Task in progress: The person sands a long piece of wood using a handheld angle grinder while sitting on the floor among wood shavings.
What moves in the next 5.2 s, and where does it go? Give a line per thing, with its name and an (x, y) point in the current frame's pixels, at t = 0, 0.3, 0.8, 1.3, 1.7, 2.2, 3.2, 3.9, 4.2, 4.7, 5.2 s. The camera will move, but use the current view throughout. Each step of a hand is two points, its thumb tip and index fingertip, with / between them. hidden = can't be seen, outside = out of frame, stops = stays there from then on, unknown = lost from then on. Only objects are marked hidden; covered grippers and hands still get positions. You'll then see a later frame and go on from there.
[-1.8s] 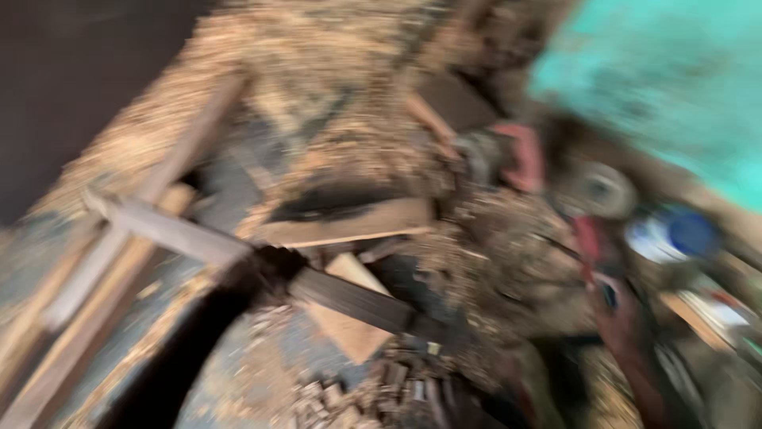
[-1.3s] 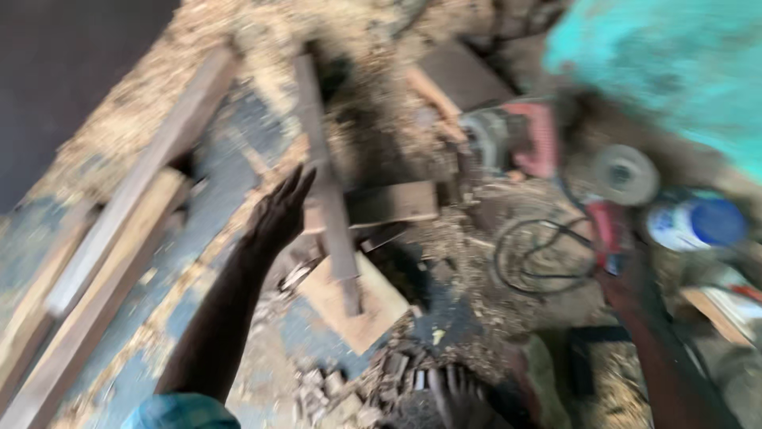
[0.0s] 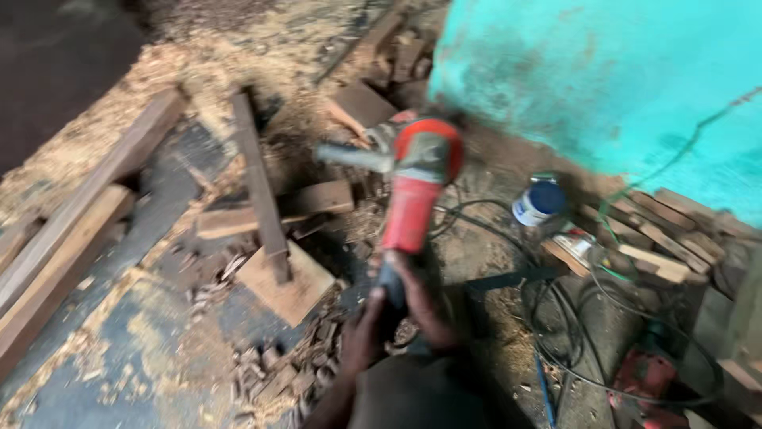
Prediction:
long wooden rail with tenon ends: (260, 185) (260, 185) (260, 185) (260, 185) (260, 185) (260, 185) (260, 185) (260, 185) (260, 185) (260, 185) (259, 169)
red angle grinder: (412, 209) (433, 217) (414, 238) (351, 294) (323, 285) (323, 280) (332, 285) (324, 282) (347, 284) (349, 272) (374, 292)
left hand: (388, 308)/(395, 298) (413, 308)/(423, 325) (402, 322)/(399, 333) (303, 308)/(294, 317) (277, 306)/(271, 315) (283, 294)/(279, 304) (292, 296)/(285, 307) (287, 297)/(281, 302) (310, 298)/(298, 303) (313, 289)/(302, 290) (292, 199)/(257, 191)
right hand: (407, 258)/(402, 246) (412, 259)/(408, 255) (414, 283)/(413, 272) (375, 322)/(369, 323) (339, 310)/(337, 320) (342, 307)/(343, 319) (355, 313)/(354, 324) (347, 313)/(348, 321) (364, 314)/(361, 309) (377, 306)/(374, 314) (387, 300)/(385, 308)

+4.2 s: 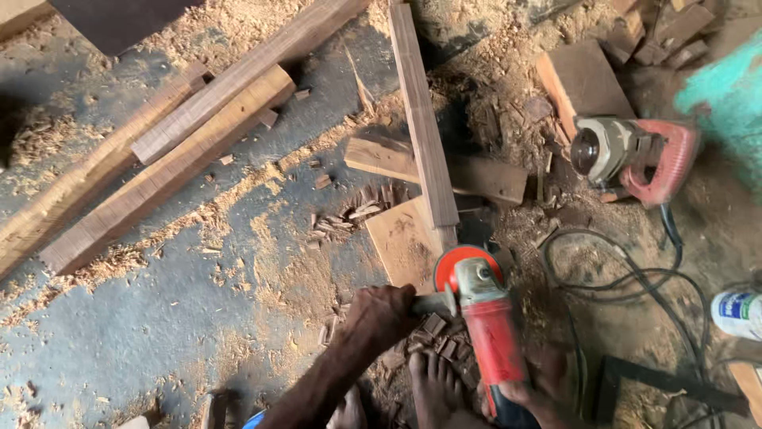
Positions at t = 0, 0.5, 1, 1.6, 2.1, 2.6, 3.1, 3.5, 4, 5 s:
long wooden rail with tenon ends: (423, 122) (423, 122) (390, 121) (400, 123) (412, 127) stops
red angle grinder: (492, 334) (493, 317) (503, 342) (478, 311) (460, 305) (485, 318) (479, 305) (477, 303) (494, 318) (491, 333)
left hand: (418, 305)/(401, 302) (427, 298)/(411, 291) (424, 170)/(382, 141) (421, 178)/(385, 154) (431, 177)/(393, 157) (440, 178)/(400, 160) (439, 177)/(397, 158) (439, 178)/(397, 158) (440, 178)/(398, 158) (442, 176)/(412, 164)
right hand: (502, 378)/(483, 353) (513, 368)/(489, 357) (514, 351)/(494, 343) (495, 347)/(477, 340) (471, 346)/(452, 341) (494, 365)/(478, 355) (485, 344)/(479, 335) (482, 345)/(468, 344) (495, 361)/(478, 357) (495, 385)/(493, 355)

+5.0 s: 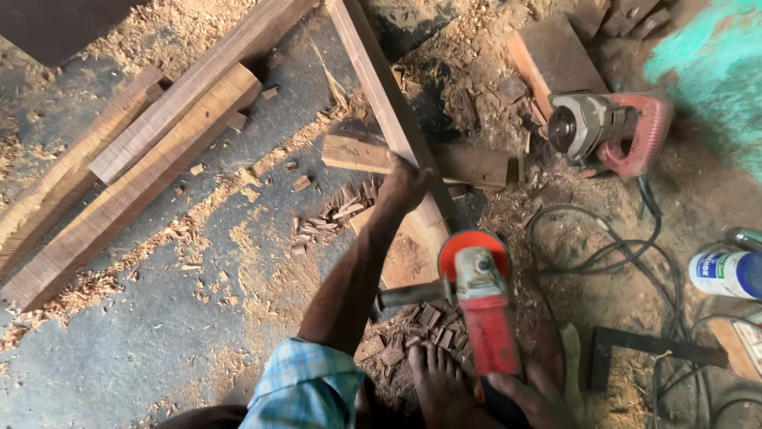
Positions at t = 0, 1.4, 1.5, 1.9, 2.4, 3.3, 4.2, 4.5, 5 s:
red angle grinder: (489, 327) (492, 322) (501, 332) (491, 323) (483, 323) (483, 305) (491, 300) (492, 298) (464, 306)
left hand: (428, 171)/(395, 160) (425, 173)/(391, 156) (424, 173)/(388, 155) (423, 174)/(384, 157) (425, 173)/(385, 158) (426, 170)/(383, 154) (423, 173)/(391, 157) (424, 172)/(384, 155) (428, 172)/(381, 153)
right hand: (498, 378)/(493, 348) (508, 368)/(486, 364) (516, 376)/(495, 362) (506, 372)/(487, 347) (491, 387)/(489, 358) (492, 350)/(477, 346) (511, 339)/(486, 345) (510, 339)/(485, 345) (475, 350)/(466, 337)

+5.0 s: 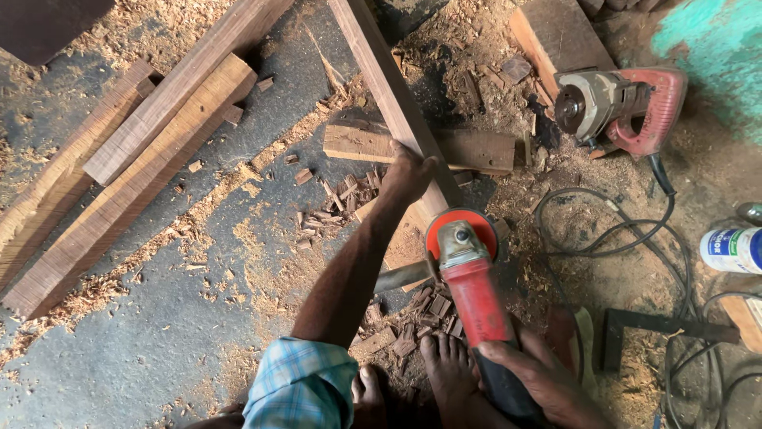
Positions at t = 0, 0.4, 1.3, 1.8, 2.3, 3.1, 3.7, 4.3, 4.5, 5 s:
red angle grinder: (476, 299) (509, 322) (487, 322) (494, 311) (490, 315) (500, 313) (531, 335) (485, 307) (495, 299) (494, 297)
left hand: (434, 160)/(384, 142) (434, 158)/(388, 141) (430, 161)/(392, 148) (432, 162)/(396, 146) (429, 160)/(388, 143) (424, 161)/(399, 148) (430, 150)/(381, 110) (417, 147)/(371, 115) stops
right hand: (489, 344)/(478, 330) (519, 373)/(514, 343) (493, 375)/(492, 338) (512, 361)/(503, 351) (507, 367)/(504, 338) (525, 358)/(500, 344) (558, 383)/(540, 346) (508, 350)/(490, 327) (515, 345)/(492, 331) (512, 341)/(490, 333)

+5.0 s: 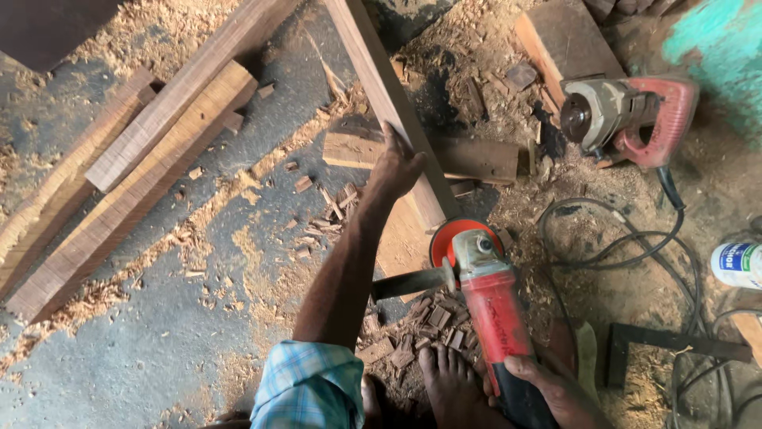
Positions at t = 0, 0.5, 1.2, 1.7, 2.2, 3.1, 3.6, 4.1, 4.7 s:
red angle grinder: (494, 310) (489, 311) (497, 318) (479, 317) (522, 350) (501, 324) (496, 312) (498, 309) (495, 316)
right hand: (512, 357)/(490, 346) (503, 353)/(487, 340) (512, 366)/(503, 339) (490, 366)/(485, 337) (533, 409)/(533, 355) (519, 375)/(501, 353) (512, 359)/(488, 349) (518, 353)/(486, 352) (510, 366)/(500, 340)

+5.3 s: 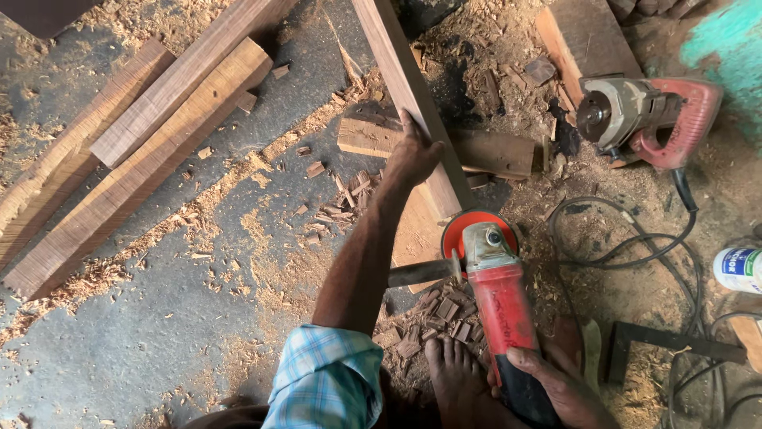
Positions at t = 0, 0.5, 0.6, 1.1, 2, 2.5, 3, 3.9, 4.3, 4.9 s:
red angle grinder: (504, 304) (503, 322) (506, 335) (499, 333) (506, 313) (498, 305) (524, 321) (523, 321) (510, 331) (543, 334)
right hand: (516, 350)/(494, 344) (510, 396)/(512, 359) (516, 405)/(519, 359) (509, 390)/(508, 342) (532, 378)/(527, 346) (503, 355)/(497, 333) (534, 372)/(527, 338) (538, 366)/(524, 348) (521, 381)/(517, 343) (556, 386)/(536, 362)

